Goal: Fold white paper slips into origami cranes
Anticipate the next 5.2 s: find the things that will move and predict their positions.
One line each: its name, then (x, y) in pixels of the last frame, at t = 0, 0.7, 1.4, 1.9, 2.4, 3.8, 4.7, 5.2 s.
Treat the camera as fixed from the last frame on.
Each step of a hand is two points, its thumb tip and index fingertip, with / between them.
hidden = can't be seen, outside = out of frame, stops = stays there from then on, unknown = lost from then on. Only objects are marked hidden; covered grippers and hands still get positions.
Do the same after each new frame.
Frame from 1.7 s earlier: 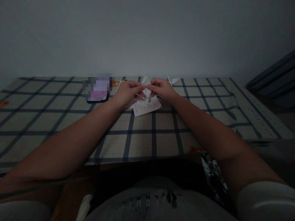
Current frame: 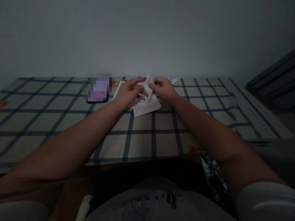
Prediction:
left hand: (145, 88)/(147, 79) (147, 89)/(144, 77) (148, 91)/(144, 76) (148, 91)/(145, 77) (149, 93)/(146, 77) (144, 83)/(143, 85) (144, 84)/(142, 80) (147, 87)/(144, 88)

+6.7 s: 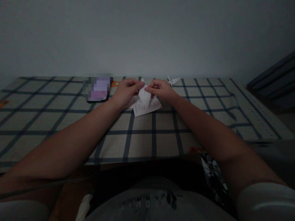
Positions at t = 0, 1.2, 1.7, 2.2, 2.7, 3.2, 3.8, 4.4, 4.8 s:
partly folded white paper crane: (144, 93) (147, 86) (147, 87) (145, 85) (145, 83) (147, 81) (146, 85) (142, 87) (143, 85)
left hand: (144, 84)/(141, 87) (145, 84)/(142, 91) (148, 85)/(144, 92) (147, 82)/(143, 90) (145, 82)/(142, 83) (144, 80)/(143, 82) (144, 85)/(143, 85) (144, 84)/(143, 88) (143, 84)/(141, 87)
right hand: (143, 90)/(149, 91) (145, 81)/(152, 88) (144, 82)/(151, 88) (143, 82)/(152, 89) (143, 85)/(150, 85) (146, 91)/(146, 92) (147, 83)/(149, 73) (144, 91)/(142, 87) (147, 91)/(142, 85)

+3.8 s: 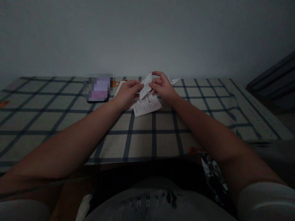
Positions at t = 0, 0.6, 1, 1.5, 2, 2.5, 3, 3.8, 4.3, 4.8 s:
left hand: (144, 85)/(144, 86) (144, 84)/(143, 88) (144, 85)/(141, 87) (145, 89)/(143, 90) (145, 89)/(145, 90) (145, 90)/(146, 89) (146, 91)/(147, 90) (147, 90)/(147, 89) (148, 91)/(148, 90) (148, 91)/(148, 93)
right hand: (147, 83)/(149, 73) (145, 91)/(142, 87) (148, 92)/(142, 86) (149, 93)/(145, 90) (149, 93)/(146, 90) (149, 93)/(146, 91) (149, 92)/(147, 91) (149, 90)/(149, 89) (148, 89)/(149, 86) (148, 87)/(151, 85)

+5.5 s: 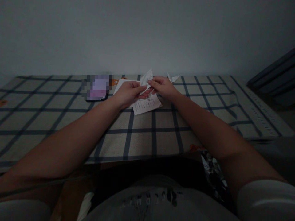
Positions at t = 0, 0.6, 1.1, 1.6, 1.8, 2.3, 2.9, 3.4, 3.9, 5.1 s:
left hand: (147, 87)/(147, 90) (150, 91)/(149, 96) (150, 90)/(148, 95) (150, 91)/(149, 96) (151, 92)/(149, 96) (152, 94)/(150, 96) (150, 89)/(149, 92) (147, 89)/(146, 90) (146, 85)/(143, 87) (145, 84)/(143, 85)
right hand: (144, 80)/(150, 86) (147, 78)/(155, 86) (147, 76)/(152, 85) (146, 77)/(154, 85) (147, 78)/(154, 85) (148, 76)/(156, 85) (145, 80)/(153, 87) (145, 82)/(151, 87) (144, 82)/(150, 89) (145, 85)/(151, 91)

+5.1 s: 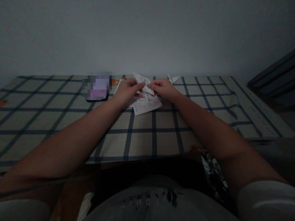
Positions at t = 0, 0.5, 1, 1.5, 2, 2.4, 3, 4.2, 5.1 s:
left hand: (145, 84)/(143, 85) (143, 83)/(142, 84) (145, 83)/(141, 83) (141, 79)/(138, 81) (143, 80)/(141, 85) (140, 76)/(141, 83) (146, 81)/(144, 86) (148, 87)/(147, 86) (146, 86)/(143, 89)
right hand: (146, 85)/(151, 92) (145, 86)/(150, 93) (145, 86)/(150, 93) (146, 85)/(149, 93) (142, 93)/(144, 86) (145, 90)/(144, 89) (145, 93)/(144, 85) (146, 84)/(148, 85) (145, 86)/(148, 80)

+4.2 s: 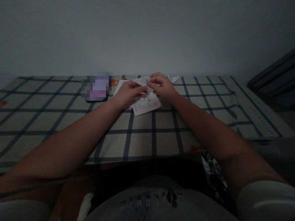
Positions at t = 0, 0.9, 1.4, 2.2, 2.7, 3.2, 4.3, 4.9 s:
left hand: (148, 87)/(146, 86) (145, 86)/(142, 89) (145, 87)/(142, 91) (147, 88)/(143, 92) (146, 88)/(142, 91) (144, 85)/(140, 88) stops
right hand: (146, 84)/(148, 86) (145, 86)/(148, 80) (145, 84)/(148, 80) (146, 84)/(151, 88) (146, 85)/(150, 89) (143, 89)/(148, 92) (144, 91)/(148, 94) (146, 90)/(150, 94)

